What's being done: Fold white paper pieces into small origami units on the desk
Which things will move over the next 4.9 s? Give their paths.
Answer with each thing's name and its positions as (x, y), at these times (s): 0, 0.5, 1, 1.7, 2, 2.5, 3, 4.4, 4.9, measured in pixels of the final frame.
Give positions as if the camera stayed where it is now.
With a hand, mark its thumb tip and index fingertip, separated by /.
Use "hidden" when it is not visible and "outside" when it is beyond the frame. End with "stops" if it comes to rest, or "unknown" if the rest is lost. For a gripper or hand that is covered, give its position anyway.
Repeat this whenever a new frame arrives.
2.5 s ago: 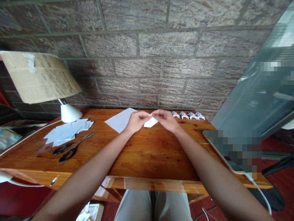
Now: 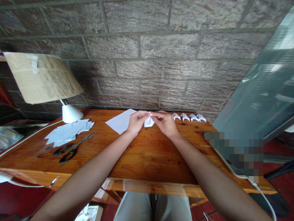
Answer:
left hand: (151, 114)/(150, 113) (154, 115)/(152, 113) (154, 116)/(153, 114) (155, 116)/(153, 115) (154, 116)/(153, 115) (155, 117)/(155, 118) (155, 117)/(154, 115) (154, 115)/(154, 118) (154, 115)/(152, 117)
right hand: (151, 117)/(148, 113) (155, 113)/(153, 114) (154, 115)/(152, 115) (153, 115)/(152, 115) (154, 116)/(152, 117) (155, 114)/(153, 115) stops

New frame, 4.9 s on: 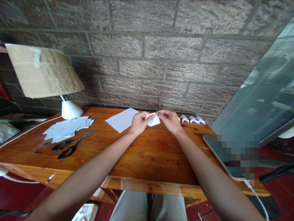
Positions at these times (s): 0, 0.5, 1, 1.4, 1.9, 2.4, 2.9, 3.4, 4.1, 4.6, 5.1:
folded white paper origami unit: (154, 120) (154, 119) (154, 119) (154, 120) (154, 120) (154, 118) (153, 117) (151, 115) (150, 120) (152, 117) (149, 116)
left hand: (156, 116)/(153, 118) (152, 111)/(154, 116) (152, 112)/(154, 117) (154, 114)/(154, 117) (155, 114)/(155, 116) (156, 116)/(154, 114) (155, 116)/(154, 113) (152, 113)/(150, 109) (151, 113)/(151, 112) (152, 115)/(149, 109) (150, 113)/(148, 109)

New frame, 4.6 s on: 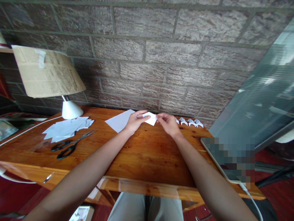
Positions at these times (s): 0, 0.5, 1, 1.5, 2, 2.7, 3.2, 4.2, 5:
folded white paper origami unit: (151, 118) (148, 117) (147, 118) (146, 120) (148, 116) (147, 117) (146, 117) (149, 112) (148, 114)
left hand: (151, 117)/(148, 110) (149, 115)/(147, 111) (145, 109)/(147, 113) (147, 111)/(149, 115) (147, 112)/(147, 112) (147, 112)/(144, 109) (148, 114)/(147, 112) (151, 116)/(150, 114) (151, 119)/(150, 113)
right hand: (157, 116)/(155, 118) (154, 118)/(153, 120) (152, 118)/(153, 121) (150, 120)/(150, 124) (152, 117)/(152, 121) (151, 119)/(151, 123) (154, 115)/(151, 122) (151, 119)/(151, 122) (152, 119)/(155, 114)

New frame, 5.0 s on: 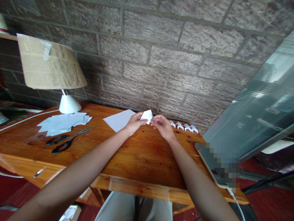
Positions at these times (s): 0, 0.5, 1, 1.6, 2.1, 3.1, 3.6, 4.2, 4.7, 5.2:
left hand: (150, 121)/(149, 114) (151, 122)/(150, 116) (152, 122)/(154, 119) (152, 121)/(152, 121) (151, 119)/(151, 118) (149, 118)/(149, 117) (148, 118)/(149, 113) (147, 119)/(149, 116) (148, 117)/(147, 116) (146, 112)/(148, 113)

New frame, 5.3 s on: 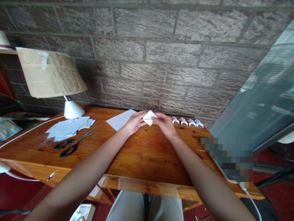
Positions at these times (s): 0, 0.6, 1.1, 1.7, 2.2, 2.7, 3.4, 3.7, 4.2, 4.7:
right hand: (152, 118)/(152, 114) (151, 119)/(151, 115) (151, 119)/(150, 115) (150, 120)/(150, 115) (151, 118)/(151, 113) (153, 115)/(157, 112) (152, 116)/(156, 113) (150, 118)/(154, 116) (150, 118)/(151, 115) (147, 122)/(148, 115)

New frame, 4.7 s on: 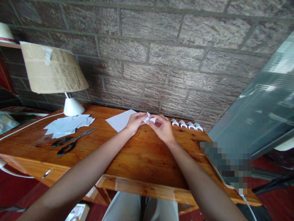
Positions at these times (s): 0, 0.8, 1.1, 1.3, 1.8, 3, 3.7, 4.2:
folded white paper origami unit: (149, 118) (151, 121) (150, 123) (150, 123) (149, 123) (152, 121) (152, 123) (154, 122)
left hand: (149, 114)/(149, 114) (152, 115)/(152, 115) (152, 116)/(152, 116) (153, 116)/(152, 116) (153, 116)/(151, 116) (151, 118)/(151, 116) (153, 118)/(152, 117) (153, 122)/(153, 114)
right hand: (148, 123)/(149, 116) (152, 119)/(153, 117) (152, 119)/(152, 118) (152, 119)/(151, 118) (152, 119)/(150, 118) (155, 117)/(154, 115) stops

